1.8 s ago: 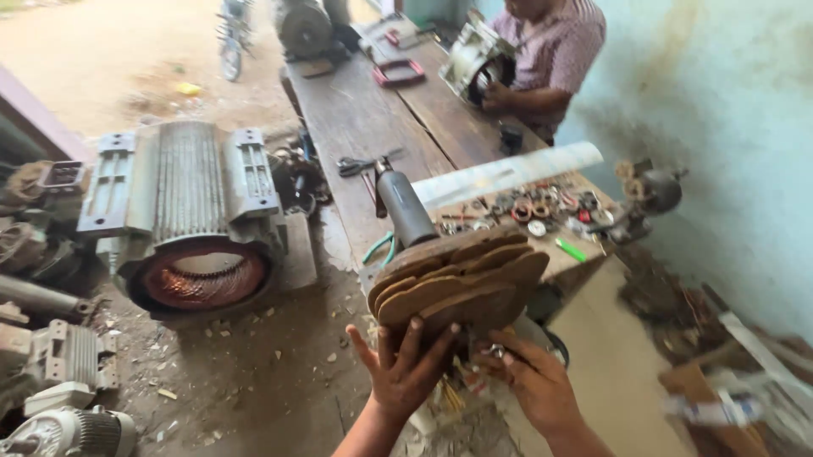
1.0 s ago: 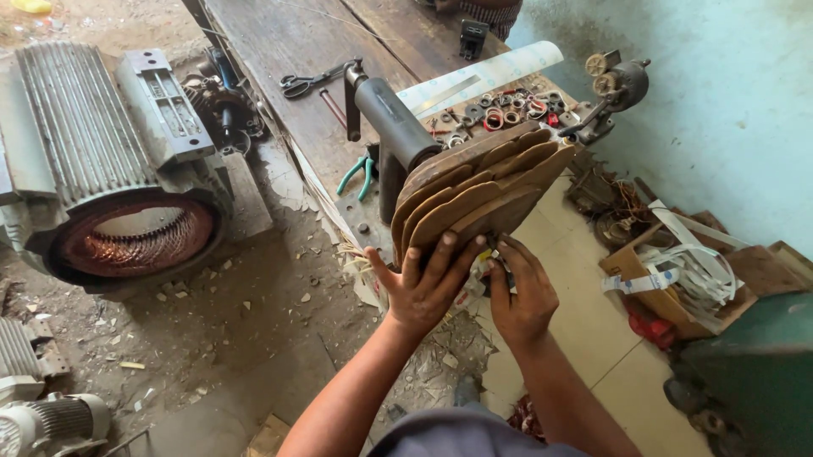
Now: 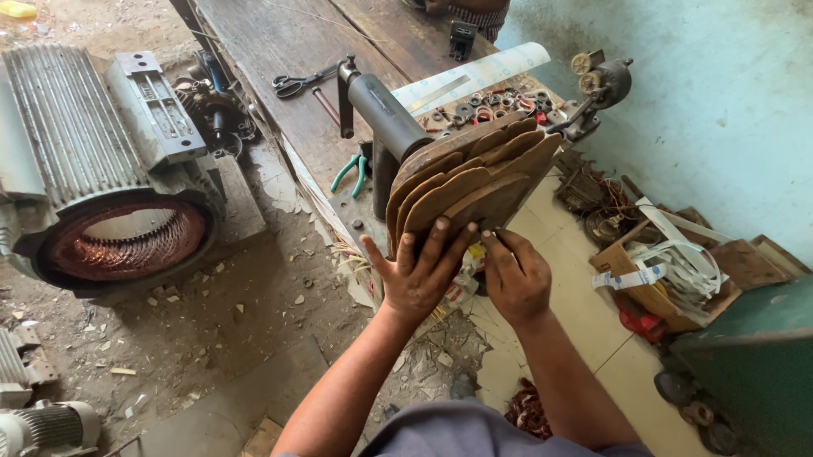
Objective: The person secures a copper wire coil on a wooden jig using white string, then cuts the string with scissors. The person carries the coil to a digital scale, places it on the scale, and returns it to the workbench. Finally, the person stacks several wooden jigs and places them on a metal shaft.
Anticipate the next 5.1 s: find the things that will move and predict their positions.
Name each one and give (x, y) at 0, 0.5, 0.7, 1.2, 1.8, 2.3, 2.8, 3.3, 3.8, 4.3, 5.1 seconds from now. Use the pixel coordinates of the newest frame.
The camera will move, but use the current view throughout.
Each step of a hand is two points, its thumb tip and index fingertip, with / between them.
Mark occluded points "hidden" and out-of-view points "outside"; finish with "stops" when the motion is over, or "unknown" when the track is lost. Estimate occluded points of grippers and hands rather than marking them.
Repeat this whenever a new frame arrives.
stack of wooden jigs: (467, 182) (468, 182) (467, 182) (467, 181) (464, 180) (459, 178) (453, 201) (469, 211) (478, 217) (479, 226) (488, 228)
left hand: (459, 249)/(471, 225) (460, 248)/(471, 226) (462, 248)/(472, 226) (462, 248)/(471, 225) (455, 248)/(468, 225) (445, 247)/(461, 224) (396, 141)/(381, 98) (551, 156)/(582, 161) (553, 157)/(569, 171) (555, 157)/(573, 171) (559, 154)/(575, 169)
right hand: (491, 246)/(489, 232) (485, 258)/(499, 242) (486, 259)/(499, 238) (490, 254)/(502, 231) (478, 233)/(493, 220) (467, 236)/(477, 224) (470, 242)/(486, 223) (487, 260)/(496, 249) (489, 255)/(497, 256) (507, 256)/(497, 259) (494, 249)/(501, 250)

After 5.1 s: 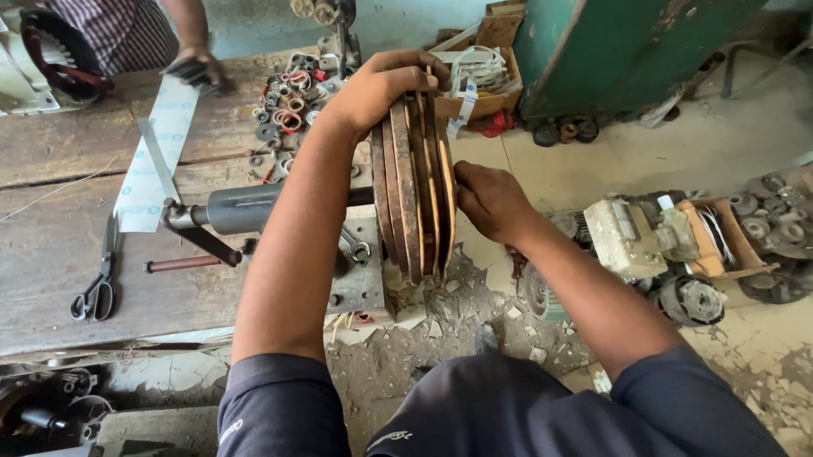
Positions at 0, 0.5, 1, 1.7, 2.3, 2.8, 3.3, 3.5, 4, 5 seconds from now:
stack of wooden jigs: (413, 184) (411, 177) (404, 176) (428, 172) (450, 178) (436, 178) (423, 174) (416, 173) stops
open-ended steel wrench: (353, 242) (353, 242) (353, 242) (353, 242) (353, 242) (380, 250) (406, 258) (519, 270) (538, 221) (472, 121)
metal shaft with crank handle: (201, 235) (201, 235) (201, 235) (196, 230) (207, 227) (211, 222) (205, 227) (201, 232) (195, 231) (191, 239)
left hand: (427, 82)/(443, 79) (427, 75)/(440, 72) (118, 202)/(140, 200) (148, 230)/(176, 193) (168, 228)/(218, 212) (186, 228)/(231, 214) (168, 227)/(216, 214) (152, 230)/(189, 206) (149, 230)/(185, 208) (153, 246)/(177, 219)
right hand: (456, 189)/(458, 184) (464, 175)/(458, 201) (484, 259)/(486, 240) (397, 295)/(450, 223) (360, 256)/(362, 236) (350, 249)/(358, 230) (446, 276)/(442, 270) (516, 290)/(523, 273) (540, 238)/(569, 211) (418, 157)/(435, 126)

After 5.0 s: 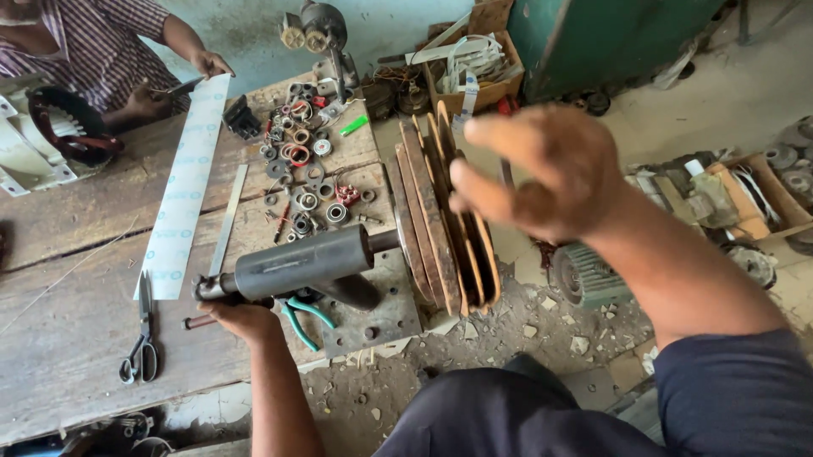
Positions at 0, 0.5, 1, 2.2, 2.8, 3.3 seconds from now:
open-ended steel wrench: (507, 175) (464, 187) hidden (512, 303) (511, 279) (510, 269)
metal shaft with crank handle: (222, 294) (210, 304) (210, 307) (213, 296) (213, 304) (213, 303)
left hand: (187, 305)/(205, 272) (176, 321)/(190, 278) (186, 328)/(193, 283) (186, 307)/(203, 273) (191, 319)/(206, 286) (186, 322)/(201, 284)
right hand: (446, 204)/(460, 172) (421, 130)/(423, 130) (495, 326)/(481, 317) (493, 342)/(516, 321) (508, 330)/(533, 315) (507, 300)/(531, 299)

